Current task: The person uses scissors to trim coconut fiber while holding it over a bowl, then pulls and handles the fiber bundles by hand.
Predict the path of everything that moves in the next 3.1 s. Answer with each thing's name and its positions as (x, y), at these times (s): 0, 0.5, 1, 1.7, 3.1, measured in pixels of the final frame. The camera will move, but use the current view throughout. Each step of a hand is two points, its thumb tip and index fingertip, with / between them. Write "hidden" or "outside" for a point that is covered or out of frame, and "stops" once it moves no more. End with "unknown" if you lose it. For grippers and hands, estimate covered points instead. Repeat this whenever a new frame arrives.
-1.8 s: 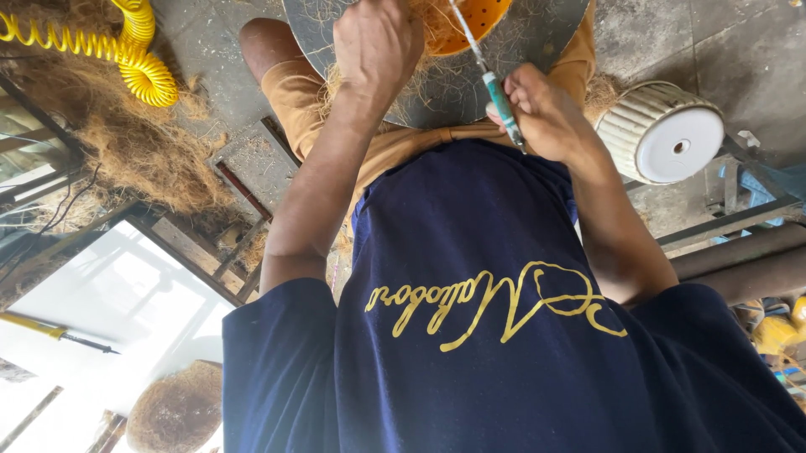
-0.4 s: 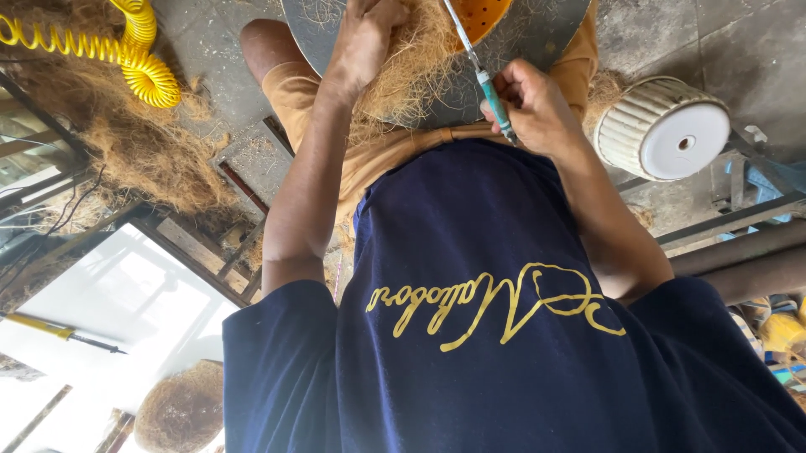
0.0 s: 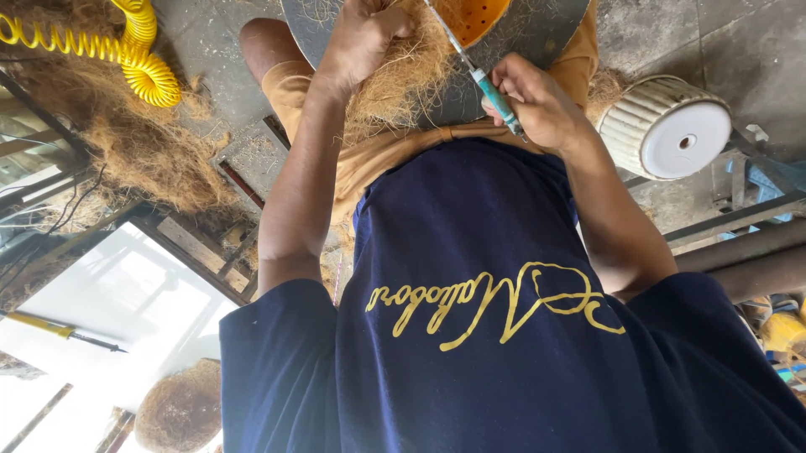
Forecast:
bundle of coconut fiber: (403, 65) (403, 64) (407, 58) (410, 50) (410, 63)
left hand: (404, 27)/(392, 33) (408, 32)/outside (408, 24)/outside (400, 21)/(399, 7) (409, 35)/(414, 24)
right hand: (491, 104)/(493, 98) (487, 108)/(494, 95) (485, 105)/(497, 99) (502, 91)/(496, 102) (498, 92)/(492, 97)

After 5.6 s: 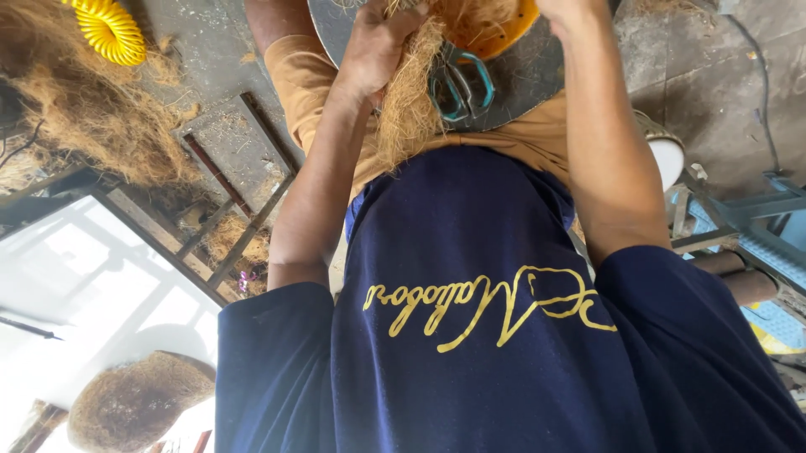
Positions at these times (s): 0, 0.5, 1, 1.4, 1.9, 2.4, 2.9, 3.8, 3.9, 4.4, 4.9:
teal-handled scissors: (447, 69) (434, 56) (395, 78) (453, 73) (490, 61) (508, 71) (525, 80) (513, 100) (513, 110) (489, 94) (491, 100)
bundle of coconut fiber: (408, 78) (393, 83) (359, 111) (421, 93) (430, 83) (457, 73) (438, 75) (426, 72) (428, 73) stops
left hand: (424, 9)/(425, 8) (383, 28)/(366, 39) (345, 47)/(344, 44) (408, 17)/(399, 42) (381, 1)/(386, 14) (462, 52)/(446, 20) (426, 42)/(413, 58) (402, 25)/(404, 18) (407, 27)/(406, 19) (418, 37)/(411, 14) (416, 34)/(405, 8)

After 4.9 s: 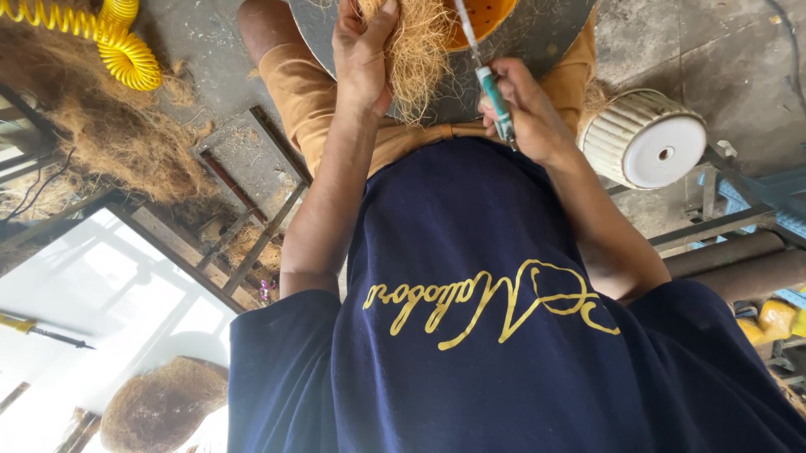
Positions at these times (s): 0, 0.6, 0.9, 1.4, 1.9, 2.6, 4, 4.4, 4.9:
teal-handled scissors: (481, 67) (486, 61) (469, 61) (472, 65) (468, 54) (479, 64) (481, 75) (479, 80) (487, 75)
bundle of coconut fiber: (416, 48) (424, 47) (426, 50) (419, 56) (425, 57) (441, 49) (446, 45) (445, 48) (448, 61)
left hand: (397, 3)/outside (398, 12)/outside (395, 12)/(393, 21) (413, 19)/outside (413, 23)/(408, 19) (431, 6)/outside outside outside/(417, 14) (433, 17)/(426, 23)
right hand: (486, 102)/(485, 82) (487, 98)/(486, 77) (475, 93)/(475, 76) (473, 100)/(483, 69) (467, 85)/(471, 67) (476, 92)/(483, 75) (480, 105)/(479, 80) (474, 112)/(479, 84) (477, 100)/(486, 86)

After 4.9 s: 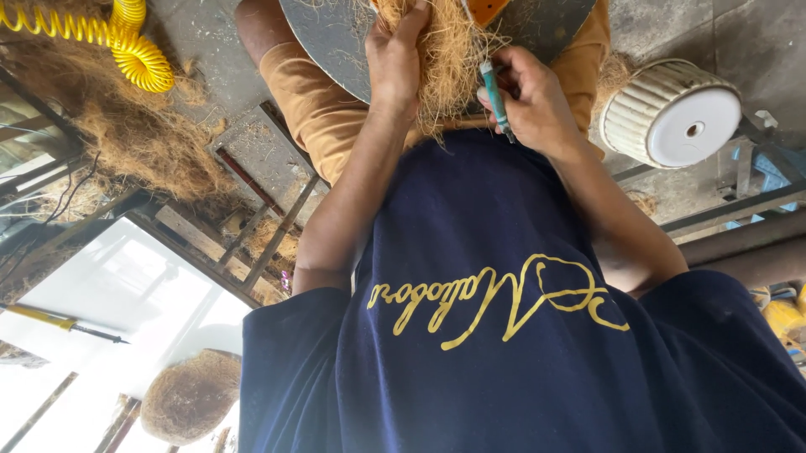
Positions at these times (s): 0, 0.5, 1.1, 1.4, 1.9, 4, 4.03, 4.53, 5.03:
bundle of coconut fiber: (443, 53) (437, 59) (424, 64) (420, 63) (421, 59) (389, 53) (389, 55) (383, 58) (355, 18)
left hand: (424, 8)/(417, 14) (425, 18)/(419, 37) (413, 14)/(404, 37) (405, 12)/(398, 38) (406, 12)/(398, 38) (379, 44)/(374, 64) (379, 44)/(376, 66) (374, 45)/(368, 57) (325, 13)/(339, 12)
right hand: (476, 92)/(484, 78) (482, 80)/(480, 62) (482, 84)/(479, 71) stops

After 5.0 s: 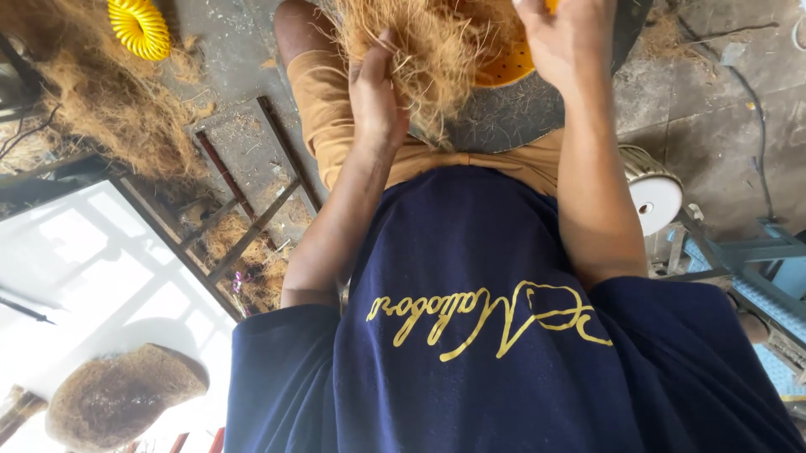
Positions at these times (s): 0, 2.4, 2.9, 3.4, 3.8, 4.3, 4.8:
teal-handled scissors: hidden hidden (707, 18) (512, 101) (511, 104) (511, 107) (510, 112)
bundle of coconut fiber: (416, 53) outside (464, 1) (467, 34) (452, 52) (448, 58) (444, 55)
left hand: (391, 41)/(403, 44) outside/(440, 28) outside/(438, 37) (462, 28)/(450, 49) (453, 40)/(444, 56) (458, 50)/(438, 70) (443, 54)/(434, 62)

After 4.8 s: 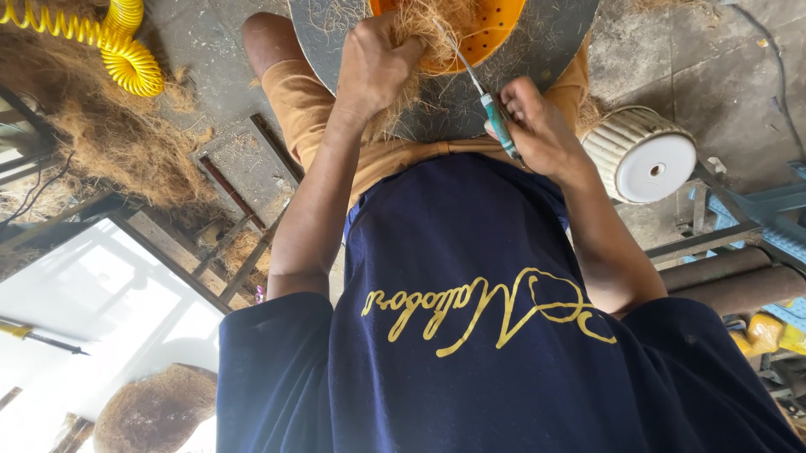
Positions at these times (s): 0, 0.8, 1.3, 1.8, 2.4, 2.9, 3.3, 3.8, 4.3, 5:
teal-handled scissors: (484, 96) (477, 91) (487, 93) (481, 86) (477, 90) (484, 80) (505, 78) (481, 84) (483, 87) (473, 85)
bundle of coconut fiber: (408, 48) (419, 55) (411, 63) (419, 66) (426, 67) (431, 64) (435, 67) (439, 71) (429, 64) (419, 58)
left hand: (407, 47)/(398, 57) (424, 47)/(419, 42) (409, 28)/(403, 59) (425, 31)/(408, 65) (422, 29)/(415, 67) (414, 27)/(432, 51) (440, 49)/(417, 38) (457, 53)/(427, 30) (428, 49)/(406, 21) (404, 61)/(414, 34)
right hand: (489, 126)/(502, 112) (482, 121)/(498, 109) (498, 121)/(507, 120) (488, 116)/(497, 111) (488, 122)/(498, 117) (488, 115)/(496, 109) (508, 109)/(520, 100) (476, 118)/(500, 103) (485, 121)/(500, 108) (474, 120)/(487, 111)

